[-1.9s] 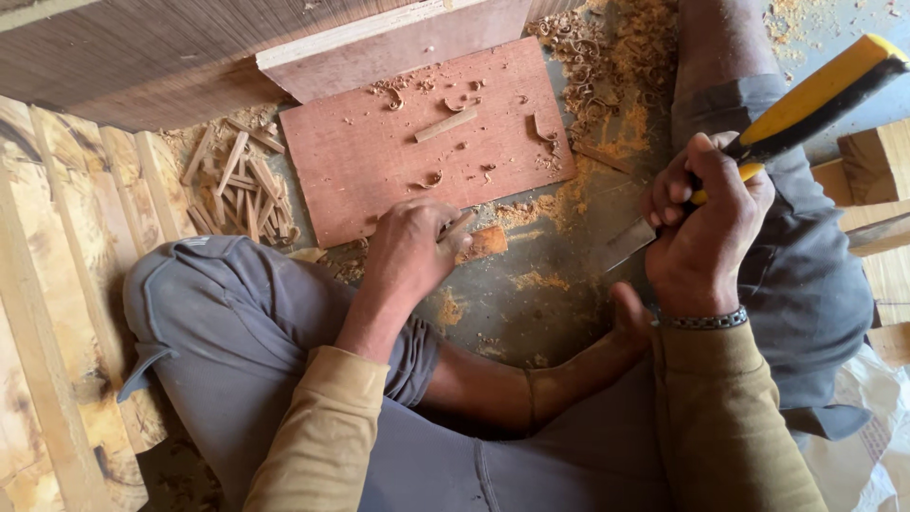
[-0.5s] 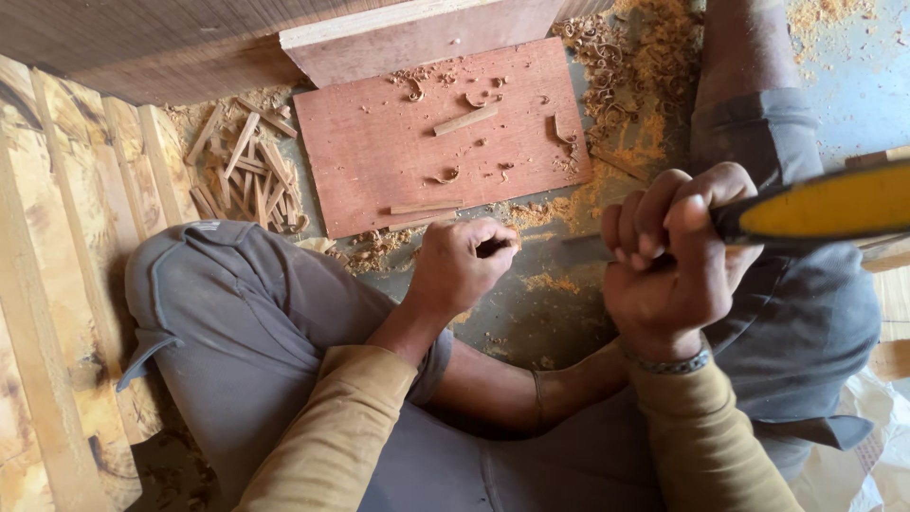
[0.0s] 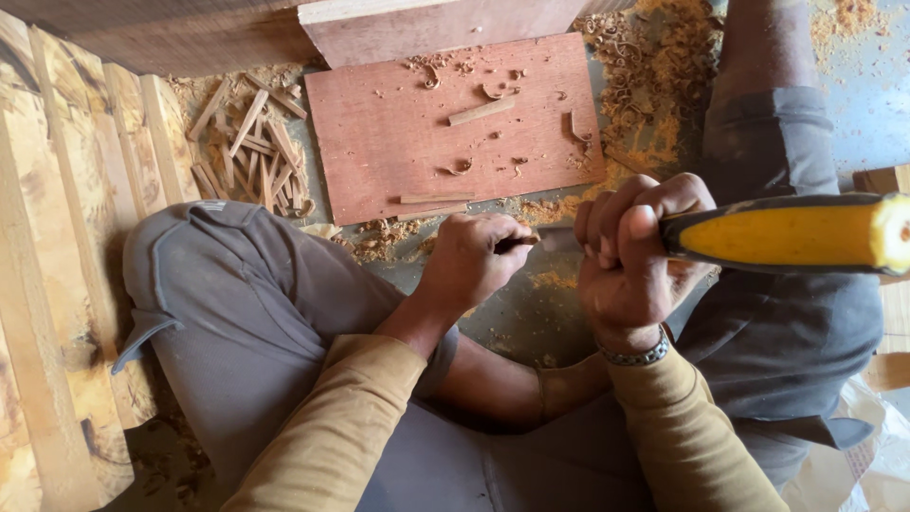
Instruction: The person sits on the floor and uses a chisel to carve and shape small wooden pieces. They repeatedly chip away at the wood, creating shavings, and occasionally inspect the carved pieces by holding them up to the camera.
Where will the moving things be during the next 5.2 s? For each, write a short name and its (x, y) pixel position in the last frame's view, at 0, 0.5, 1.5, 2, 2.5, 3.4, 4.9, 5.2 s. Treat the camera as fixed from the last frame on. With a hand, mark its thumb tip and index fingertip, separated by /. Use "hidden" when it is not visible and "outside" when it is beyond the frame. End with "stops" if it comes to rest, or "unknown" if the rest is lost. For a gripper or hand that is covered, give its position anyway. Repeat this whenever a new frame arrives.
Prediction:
chisel with yellow and black handle: (725, 236) (713, 232) (702, 223) (695, 232) (693, 206) (670, 214) (663, 233) (659, 235)
left hand: (531, 242)/(529, 236) (530, 241)/(530, 235) (526, 235)/(526, 229) (525, 235)/(527, 229) (527, 236)/(526, 231) (525, 239)/(520, 237) (516, 239)/(505, 232) (519, 240)/(507, 236)
right hand: (640, 207)/(640, 229) (622, 212)/(626, 230) (620, 203)/(624, 222) (604, 214)/(613, 226) (604, 186)/(617, 214) (588, 203)/(597, 219) (578, 213)/(590, 229) (577, 219)/(590, 226)

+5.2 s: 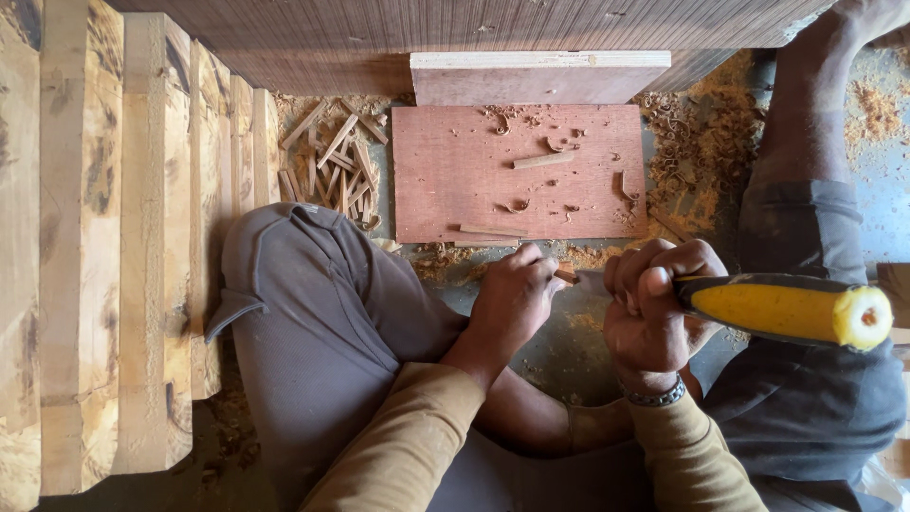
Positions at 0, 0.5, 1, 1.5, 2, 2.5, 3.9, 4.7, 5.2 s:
chisel with yellow and black handle: (728, 300) (730, 302) (729, 300) (737, 305) (737, 293) (723, 300) (699, 301) (770, 299) (748, 298)
small thin wooden strip: (563, 274) (566, 277) (572, 280) (581, 278) (582, 274) (578, 278) hidden hidden hidden
left hand: (563, 283)/(552, 278) (553, 278)/(555, 275) (573, 290)/(573, 273) (573, 295)/(581, 275) (571, 292)/(580, 274) (571, 294)/(583, 277) (558, 306)/(571, 290) (888, 385)/(793, 329) (838, 345)/(784, 328)
right hand: (653, 274)/(658, 282) (656, 275)/(661, 284) (654, 271)/(657, 284) (659, 274)/(662, 286) (657, 269)/(663, 281) (648, 286)/(655, 291) (625, 271)/(631, 274) (637, 284)/(621, 282) (691, 282)/(649, 275)

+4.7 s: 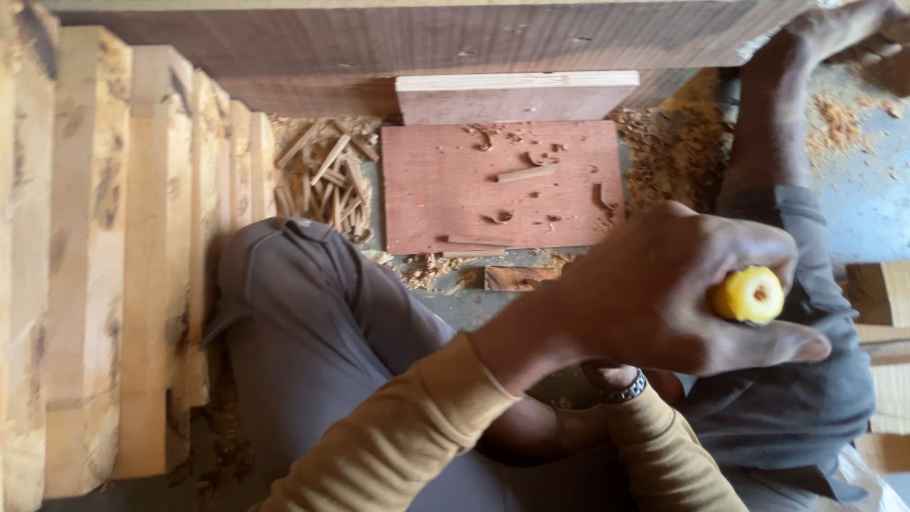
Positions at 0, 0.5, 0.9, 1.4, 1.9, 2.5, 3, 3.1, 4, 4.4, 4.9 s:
chisel with yellow and black handle: (725, 294) (708, 294) (690, 284) (709, 286) (705, 285) (708, 295) (691, 280) (687, 278) (660, 255) (562, 232) (463, 202)
left hand: (818, 363)/(743, 320) (778, 331)/(736, 320) (768, 312)/(720, 309) (782, 302)/(724, 305) (778, 296)/(714, 307) (775, 306)/(718, 318) (771, 302)/(726, 304) (769, 302)/(729, 302) (727, 263)/(693, 250) (601, 169)/(599, 197) (391, 106)/(385, 138)
right hand: (612, 286)/(599, 285) (660, 283)/(624, 278) (755, 299)/(718, 235) outside/(883, 284) outside/(902, 224) outside/(778, 213) (615, 262)/(526, 153) (703, 253)/(585, 108) outside/(771, 84) (721, 271)/(695, 205) (589, 288)/(566, 287)

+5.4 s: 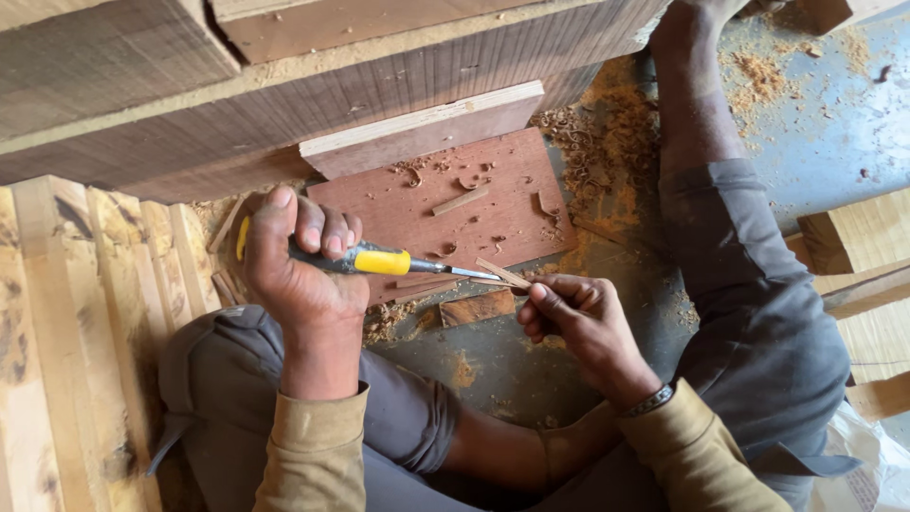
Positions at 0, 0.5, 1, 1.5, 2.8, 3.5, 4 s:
chisel with yellow and black handle: (378, 260) (403, 270) (411, 270) (402, 274) (586, 239) (543, 253) (605, 238)
small thin wooden strip: (505, 276) (504, 271) (493, 255) (494, 270) (478, 277) (497, 263) (464, 257)
left hand: (279, 195)/(289, 235) (331, 211)/(328, 233) (351, 219)/(353, 253) (350, 218)/(352, 250) (455, 303)/(457, 277) (491, 286)/(492, 280) (458, 269)/(463, 260)
right hand: (538, 287)/(523, 293) (531, 285)/(518, 277) (511, 276)/(506, 256) (492, 282)/(489, 259) (579, 249)/(566, 232) (510, 291)/(522, 258) (559, 267)/(578, 247)

